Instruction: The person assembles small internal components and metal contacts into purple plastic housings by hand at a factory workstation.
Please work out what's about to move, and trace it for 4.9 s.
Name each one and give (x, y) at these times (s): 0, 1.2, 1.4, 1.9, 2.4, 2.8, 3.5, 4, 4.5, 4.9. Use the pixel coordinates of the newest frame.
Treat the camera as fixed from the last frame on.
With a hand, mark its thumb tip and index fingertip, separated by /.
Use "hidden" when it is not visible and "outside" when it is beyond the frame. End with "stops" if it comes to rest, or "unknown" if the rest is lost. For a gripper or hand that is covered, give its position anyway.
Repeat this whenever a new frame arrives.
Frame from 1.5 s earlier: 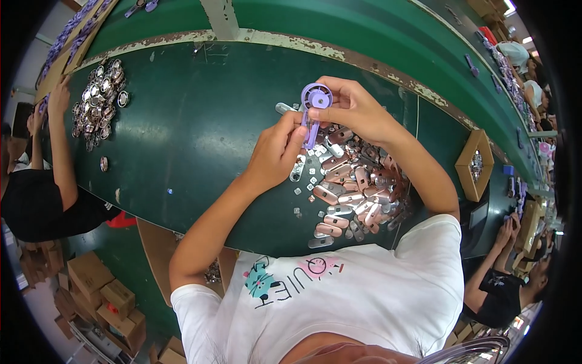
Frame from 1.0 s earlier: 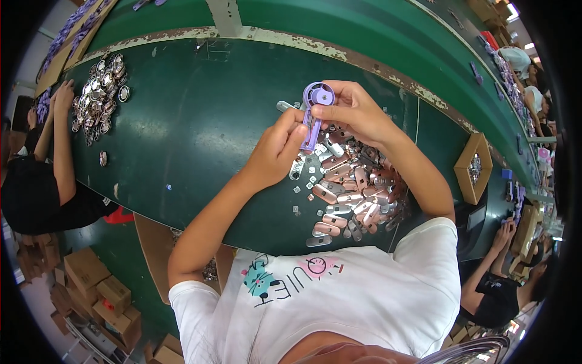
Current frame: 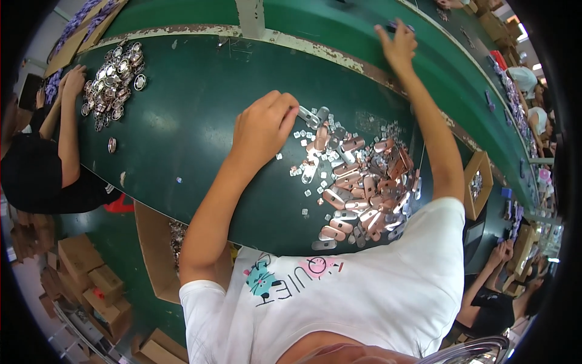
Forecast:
purple plastic fan housing: (401, 27) (440, 37) stops
purple plastic fan housing: hidden hidden hidden hidden hidden hidden (355, 105) (340, 109) (339, 111) (342, 114)
oval metallic cover plate: (307, 116) (313, 115) (319, 113) (325, 124) (318, 115) (295, 106) (322, 121) (324, 128) stops
small square metallic button: hidden (333, 118) (325, 116) (324, 119) hidden hidden (320, 116) hidden hidden hidden
left hand: (298, 112)/(296, 109) (307, 116)/(308, 111) (312, 116)/(312, 110) (323, 126)/(323, 121) (322, 118)/(321, 117) (298, 104)/(300, 104) (313, 116)/(320, 115) (320, 125)/(328, 124) (319, 130)/(322, 127) (322, 133)/(324, 127)
right hand: (375, 31)/(387, 26) (337, 129)/(335, 120) (328, 123)/(328, 113) (329, 125)/(329, 116) (279, 3)/outside (261, 5)/outside (345, 96)/(338, 80) (327, 110)/(326, 88) (333, 116)/(324, 97) (336, 119)/(328, 99)

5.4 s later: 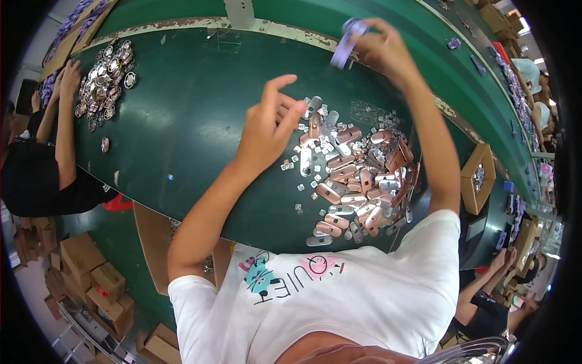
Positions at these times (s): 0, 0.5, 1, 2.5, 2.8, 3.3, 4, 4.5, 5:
purple plastic fan housing: (348, 41) (459, 59) stops
purple plastic fan housing: hidden hidden hidden hidden hidden hidden (372, 6) (385, 17) (333, 107)
oval metallic cover plate: (313, 107) hidden hidden (302, 107) (313, 119) (314, 110) (321, 128) (319, 131) (323, 127)
small square metallic button: hidden hidden hidden (330, 108) (326, 112) (326, 113) (324, 120) (320, 124) (326, 122)
left hand: (304, 105)/(298, 86) (263, 81)/(270, 73) (261, 73)/(265, 69) (298, 116)/(303, 93) (305, 120)/(312, 109) (312, 110)/(312, 95) (320, 126)/(320, 119) (317, 124)/(318, 118) (311, 118)/(321, 113)
right hand: (359, 41)/(361, 27) (308, 106)/(306, 87) (298, 134)/(299, 126) (334, 111)/(331, 102) (333, 115)/(329, 103) (333, 118)/(330, 108) (348, 79)/(342, 68) (377, 9)/(391, 9) (338, 109)/(332, 79)

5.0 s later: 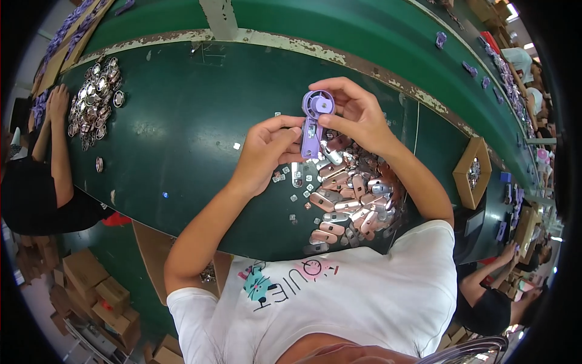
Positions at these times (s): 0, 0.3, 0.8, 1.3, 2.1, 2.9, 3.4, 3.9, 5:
purple plastic fan housing: (315, 120) (311, 119) (310, 119) (314, 130) (323, 134) (317, 138) (374, 19) (440, 45) (440, 45)
oval metallic cover plate: hidden hidden hidden hidden hidden hidden (306, 147) (303, 140) (290, 117)
left hand: (295, 129)/(305, 123) (298, 129)/(308, 122) (303, 134)/(300, 120) (304, 139)/(296, 111) (315, 164)/(306, 152) (320, 169)/(322, 140) (288, 115)/(279, 94) (302, 155)/(295, 146) (281, 121)/(282, 110)
right hand: (321, 119)/(313, 88) (316, 118)/(310, 87) (316, 118)/(309, 97) (320, 126)/(314, 106) (325, 126)/(322, 106) (326, 121)/(315, 103) (383, 19)/(384, 15) (328, 126)/(324, 118) (311, 120)/(309, 110)

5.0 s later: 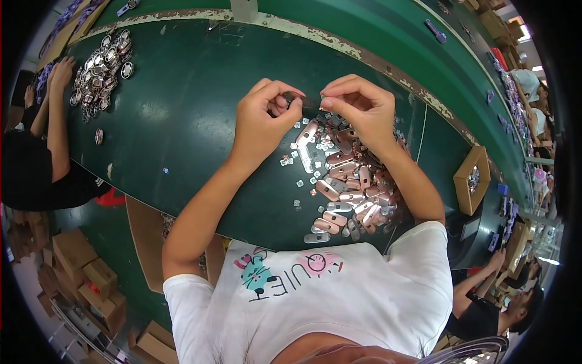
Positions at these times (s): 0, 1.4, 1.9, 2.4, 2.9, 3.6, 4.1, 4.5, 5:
purple plastic fan housing: hidden hidden hidden outside outside (343, 106) (333, 107) (334, 110) (334, 105)
oval metallic cover plate: (305, 101) (312, 109) (314, 108) (312, 112) (327, 115) (324, 121) (323, 128) (322, 128) (320, 120)
small square metallic button: (323, 102) (310, 102) (313, 101) hidden hidden (324, 108) hidden hidden hidden
left hand: (294, 104)/(296, 94) (310, 109)/(313, 106) (311, 110)/(313, 108) (314, 114)/(312, 116) (321, 120)/(320, 116) (316, 120)/(327, 123) (321, 122)/(328, 127) (322, 123)/(327, 127) (321, 124)/(321, 122)
right hand: (326, 105)/(325, 95) (327, 110)/(317, 101) (324, 108)/(321, 100) (324, 16)/(326, 11) outside (331, 109)/(329, 73) (324, 112)/(321, 81) (326, 113)/(324, 81) (329, 107)/(320, 75)

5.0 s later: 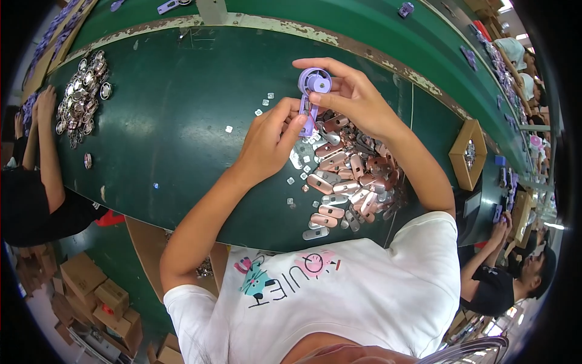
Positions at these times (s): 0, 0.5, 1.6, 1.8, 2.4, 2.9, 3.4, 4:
purple plastic fan housing: (312, 97) (314, 106) (391, 7) (441, 39) stops
oval metallic cover plate: hidden hidden (300, 126) (292, 129) (267, 81) (285, 97) (292, 97) (292, 101)
left hand: (305, 118)/(306, 115) (305, 121)/(304, 112) (274, 90)/(260, 80) (292, 132)/(286, 122) (267, 85)/(266, 84) (282, 102)/(280, 93) (291, 103)/(294, 92) (289, 100)/(296, 95)
right hand: (311, 99)/(299, 67) (316, 110)/(312, 93) (370, 4)/outside (306, 87)/(301, 79) (299, 113)/(298, 108) (307, 97)/(302, 89) (305, 103)/(303, 94) (310, 79)/(314, 72)

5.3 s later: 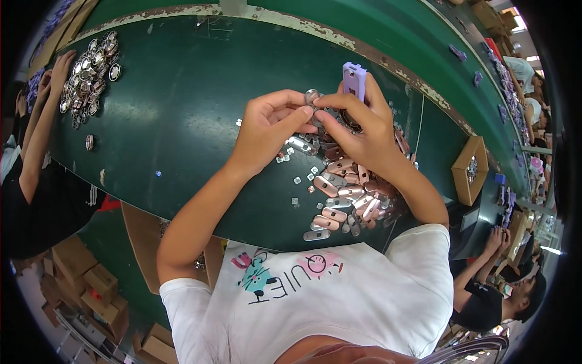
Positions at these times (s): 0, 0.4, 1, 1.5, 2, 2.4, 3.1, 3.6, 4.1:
purple plastic fan housing: (354, 96) (348, 94) (368, 65) (359, 83) (322, 105) (323, 105) (323, 104) (326, 104) (422, 28)
oval metallic cover plate: (313, 106) (315, 112) (304, 110) (309, 113) (313, 121) (314, 120) (312, 120) (313, 116) hidden
small square metallic button: hidden hidden (305, 103) (310, 104) (316, 114) hidden hidden hidden hidden
left hand: (309, 107)/(317, 101) (313, 113)/(319, 107) (303, 105)/(311, 104) (304, 107)/(312, 108) (305, 107)/(322, 113) (311, 108)/(322, 119) (312, 114)/(311, 114) (310, 112)/(309, 109) (303, 144)/(304, 133)
right hand: (322, 117)/(324, 99) (326, 117)/(326, 89) (377, 66)/(366, 60) (367, 81)/(361, 49) (327, 106)/(316, 75) (327, 105)/(316, 76) (326, 107)/(321, 86) (325, 108)/(321, 89) (385, 22)/(393, 14)

